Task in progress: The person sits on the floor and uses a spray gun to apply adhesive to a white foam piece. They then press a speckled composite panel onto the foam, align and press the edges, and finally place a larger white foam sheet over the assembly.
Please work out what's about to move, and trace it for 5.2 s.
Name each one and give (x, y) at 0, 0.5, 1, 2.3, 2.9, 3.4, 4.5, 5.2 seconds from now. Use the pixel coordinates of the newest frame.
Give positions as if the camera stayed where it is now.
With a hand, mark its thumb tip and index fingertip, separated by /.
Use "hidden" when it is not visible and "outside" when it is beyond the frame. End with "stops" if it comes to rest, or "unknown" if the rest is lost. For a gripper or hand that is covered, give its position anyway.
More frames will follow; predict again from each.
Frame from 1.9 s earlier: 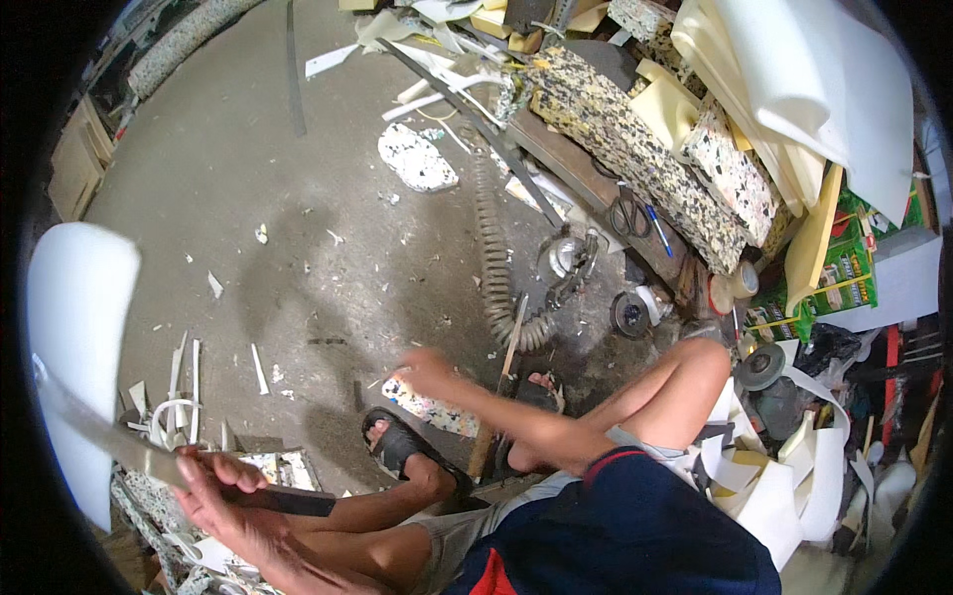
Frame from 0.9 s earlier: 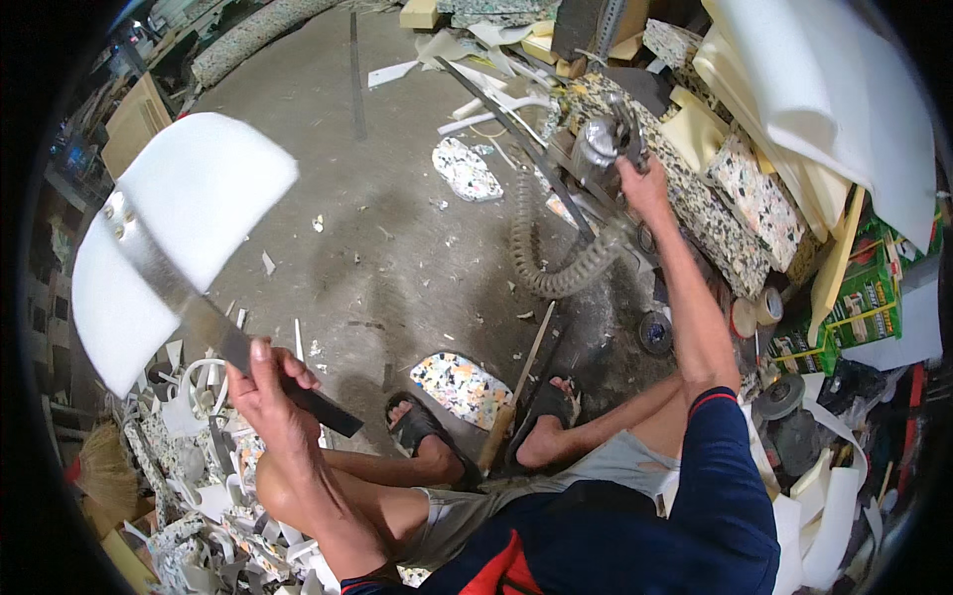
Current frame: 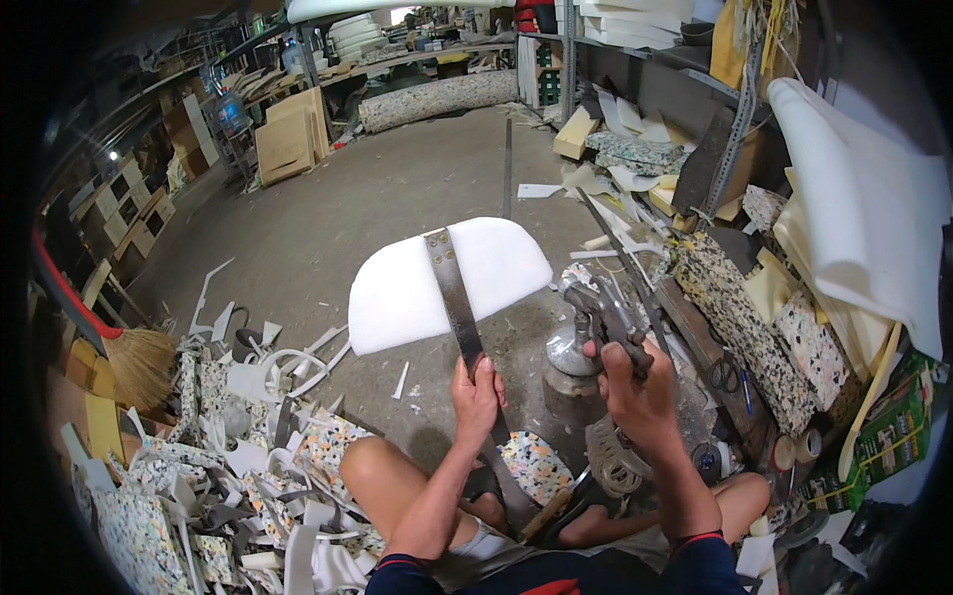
white foam pad with metal bar: (448, 286) (437, 287) (442, 289) (467, 287) (468, 291) (453, 298) (454, 301) (476, 303)
metal spray gun with coiled hose: (587, 350) (550, 353) (545, 357) (468, 426) (483, 429) (541, 415) (584, 397) (595, 381)
left hand: (487, 358)/(487, 362) (477, 361)/(480, 364) (480, 361)/(482, 368) (501, 367)/(493, 376) (495, 375)/(492, 374) (485, 372)/(485, 376) (485, 373)/(486, 378) (499, 381)/(497, 388)
right hand: (604, 342)/(594, 350) (583, 330)/(567, 356) (574, 345)/(567, 358) (508, 432)/(504, 431) (519, 422)/(514, 432) (573, 396)/(567, 418) (621, 371)/(602, 393) (625, 357)/(610, 368)

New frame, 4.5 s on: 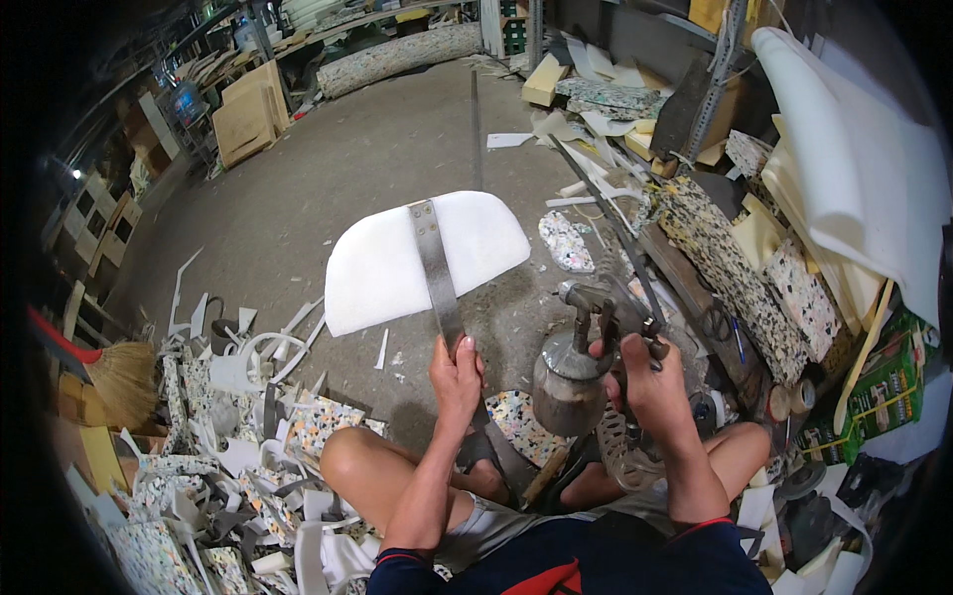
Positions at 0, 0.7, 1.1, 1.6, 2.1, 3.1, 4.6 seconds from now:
white foam pad with metal bar: (427, 262) (452, 261) (440, 261) (452, 261) (469, 260) (464, 265) (423, 250)
metal spray gun with coiled hose: (581, 361) (591, 343) (575, 367) (527, 394) (526, 372) (552, 374) (661, 346)
left hand: (468, 337)/(469, 341) (483, 344)/(482, 351) (476, 341)/(479, 346) (485, 342)/(485, 348) (495, 346)/(493, 348) (491, 347)/(490, 357) (463, 328)/(462, 330)
right hand: (619, 329)/(598, 352) (623, 313)/(605, 324) (632, 340)/(603, 352) (596, 367)/(566, 362) (584, 350)/(576, 360) (618, 352)/(586, 353) (675, 346)/(677, 336)

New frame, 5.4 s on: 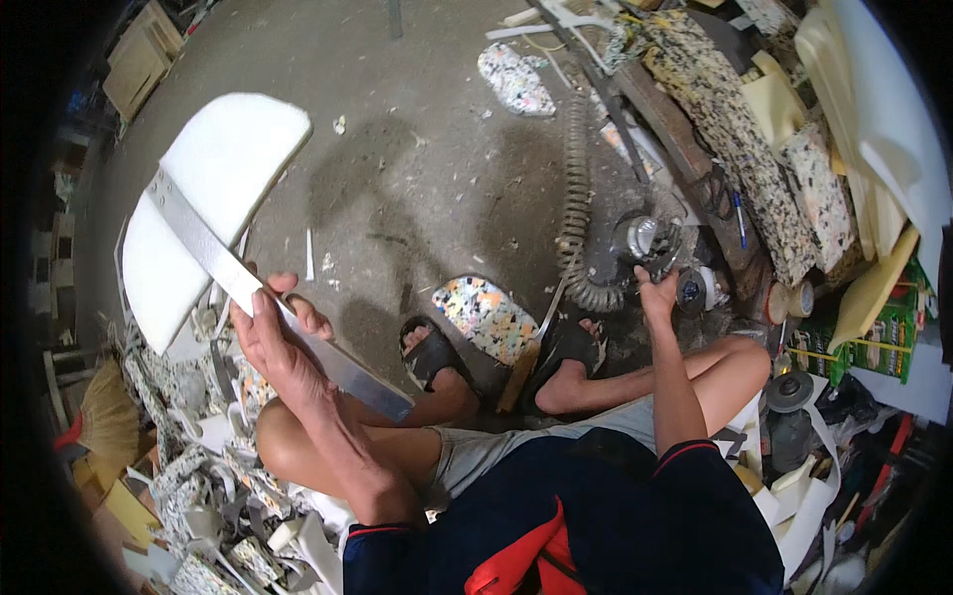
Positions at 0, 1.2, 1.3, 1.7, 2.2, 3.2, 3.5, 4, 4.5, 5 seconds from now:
white foam pad with metal bar: (205, 211) (283, 253) (289, 244) (347, 257) (440, 300) (425, 321) (422, 322) (429, 320) (441, 321) (421, 315)
speckled half-round foam panel: (485, 318) (489, 279) (500, 267) (576, 232) (524, 290) (448, 301) (419, 287) (421, 279) (424, 279) (429, 279)
left hand: (253, 296)/(251, 272) (315, 315)/(271, 293) (318, 317)/(273, 289) (370, 336)/(318, 283) (442, 380)/(409, 307) (460, 386)/(423, 311) (441, 379)/(414, 306) (424, 370)/(403, 301) (414, 363)/(398, 300) (387, 354)/(375, 298)
right hand: (641, 266)/(666, 257) (466, 295)/(508, 246) (484, 272)/(516, 240) (604, 245)/(568, 206) (557, 334)/(561, 227) (492, 340)/(495, 251) (474, 325)/(465, 237) (454, 321)/(447, 230) (447, 317)/(448, 228) (520, 331)/(513, 263)

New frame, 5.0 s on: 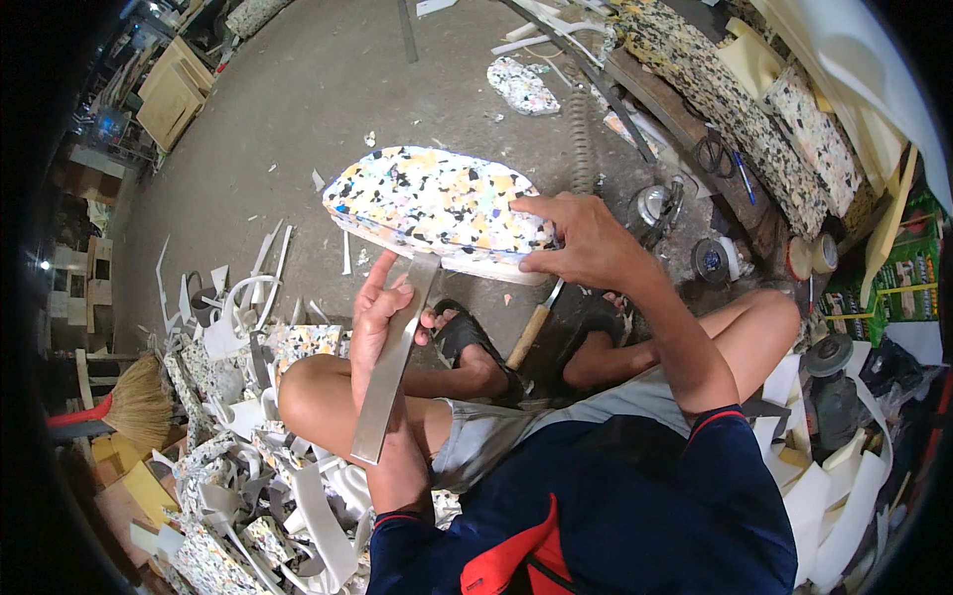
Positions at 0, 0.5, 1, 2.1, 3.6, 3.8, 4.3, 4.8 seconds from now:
white foam pad with metal bar: (439, 256) (439, 256) (431, 255) (432, 248) (422, 243) (420, 244) (419, 240) (415, 254)
speckled half-round foam panel: (439, 204) (437, 201) (437, 205) (432, 189) (438, 190) (436, 191) (434, 183) (421, 188)
left hand: (405, 284)/(400, 246) (405, 284)/(400, 245) (394, 278)/(395, 248) (403, 279)/(390, 235) (384, 276)/(378, 239) (384, 280)/(375, 238) (386, 278)/(373, 238) (371, 292)/(382, 248)
right hand: (528, 266)/(517, 203) (531, 251)/(524, 204) (524, 231)/(531, 209) (539, 196)/(531, 165) (532, 222)/(525, 190) (532, 226)/(524, 194) (532, 231)/(532, 213) (534, 291)/(595, 209)

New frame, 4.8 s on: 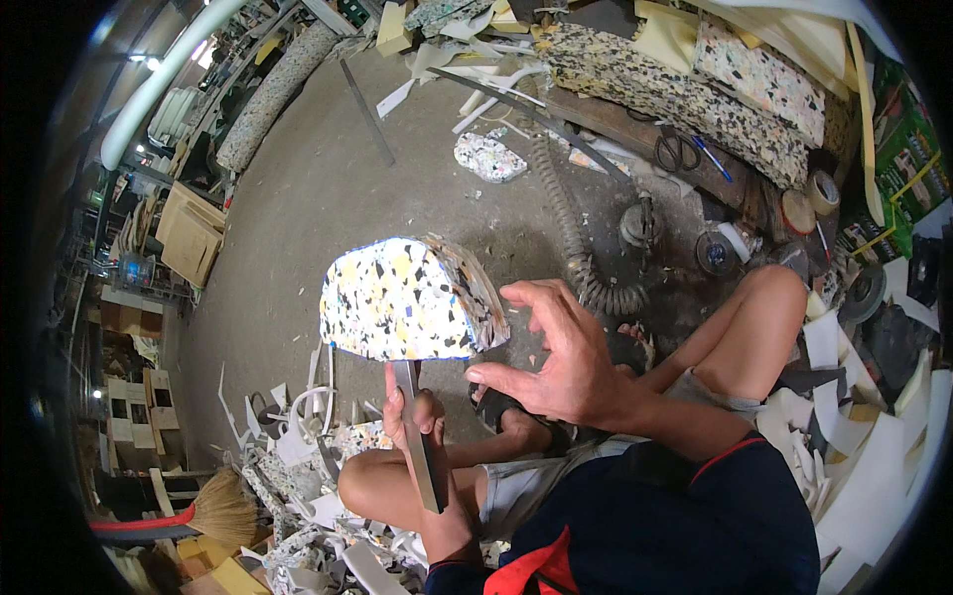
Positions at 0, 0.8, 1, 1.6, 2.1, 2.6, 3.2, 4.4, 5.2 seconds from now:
white foam pad with metal bar: (417, 354) (434, 331) (430, 315) (443, 297) (438, 308) (422, 342) (418, 354) (417, 346) (457, 350)
speckled half-round foam panel: (405, 299) (426, 282) (457, 276) (450, 294) (457, 302) (448, 328) (440, 334) (440, 331) (481, 336)
left hand: (388, 393)/(389, 355) (459, 371)/(400, 336) (481, 373)/(427, 335) (486, 381)/(436, 341) (470, 370)/(429, 349) (379, 358)/(409, 321) (405, 359)/(404, 312) (435, 376)/(412, 323) (485, 391)/(446, 319)
right hand: (480, 373)/(508, 291) (506, 312)/(511, 249) (475, 340)/(461, 268) (439, 365)/(414, 307) (452, 349)/(440, 263) (484, 382)/(458, 317) (486, 382)/(452, 351) (488, 392)/(460, 353) (468, 321)/(498, 316)

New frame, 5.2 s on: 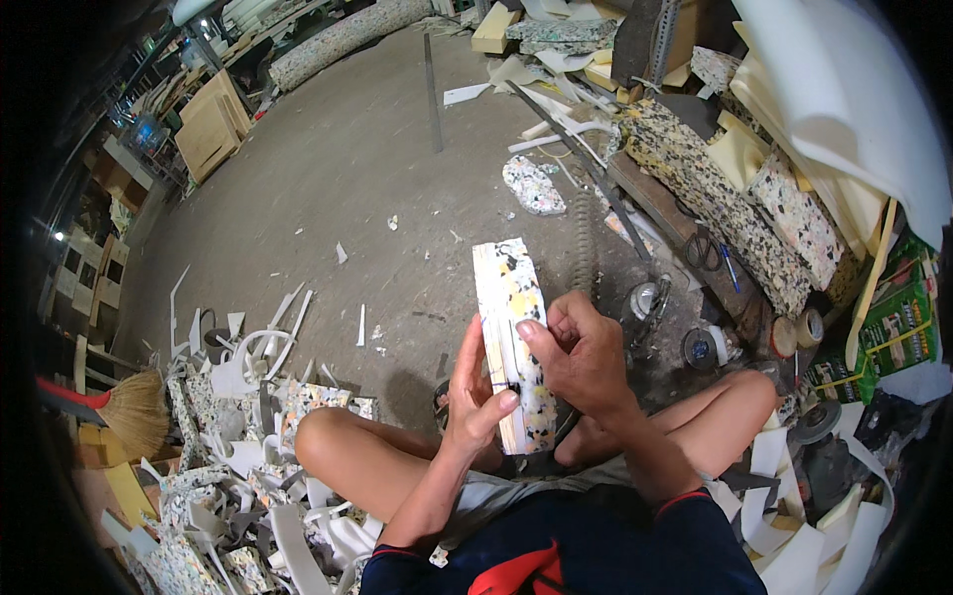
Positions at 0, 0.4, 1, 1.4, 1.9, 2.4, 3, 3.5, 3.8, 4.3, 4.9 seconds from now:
white foam pad with metal bar: (499, 347) (500, 349) (506, 350) (479, 344) (469, 342) (463, 347) (487, 364) (495, 365) (483, 359) (415, 346) (464, 322)
speckled half-round foam panel: (527, 342) (535, 346) (537, 346) (506, 340) (495, 337) (494, 343) (521, 361) (533, 360) (513, 356) (468, 351) (455, 298)
left hand: (516, 393)/(484, 315) (518, 396)/(487, 318) (524, 395)/(493, 322) (473, 357)/(485, 310) (466, 345)/(475, 308) (463, 391)/(440, 303) (513, 428)/(469, 324) (522, 426)/(473, 327) (500, 405)/(471, 321) (383, 324)/(433, 291) (327, 285)/(321, 280)
right hand: (528, 324)/(553, 330) (543, 306)/(559, 329) (538, 307)/(554, 323) (541, 322)/(524, 306) (510, 362)/(512, 329) (518, 417)/(519, 384) (517, 339)/(543, 345) (532, 326)/(548, 347) (519, 317)/(520, 324) (472, 345)/(477, 266) (495, 369)/(513, 367)

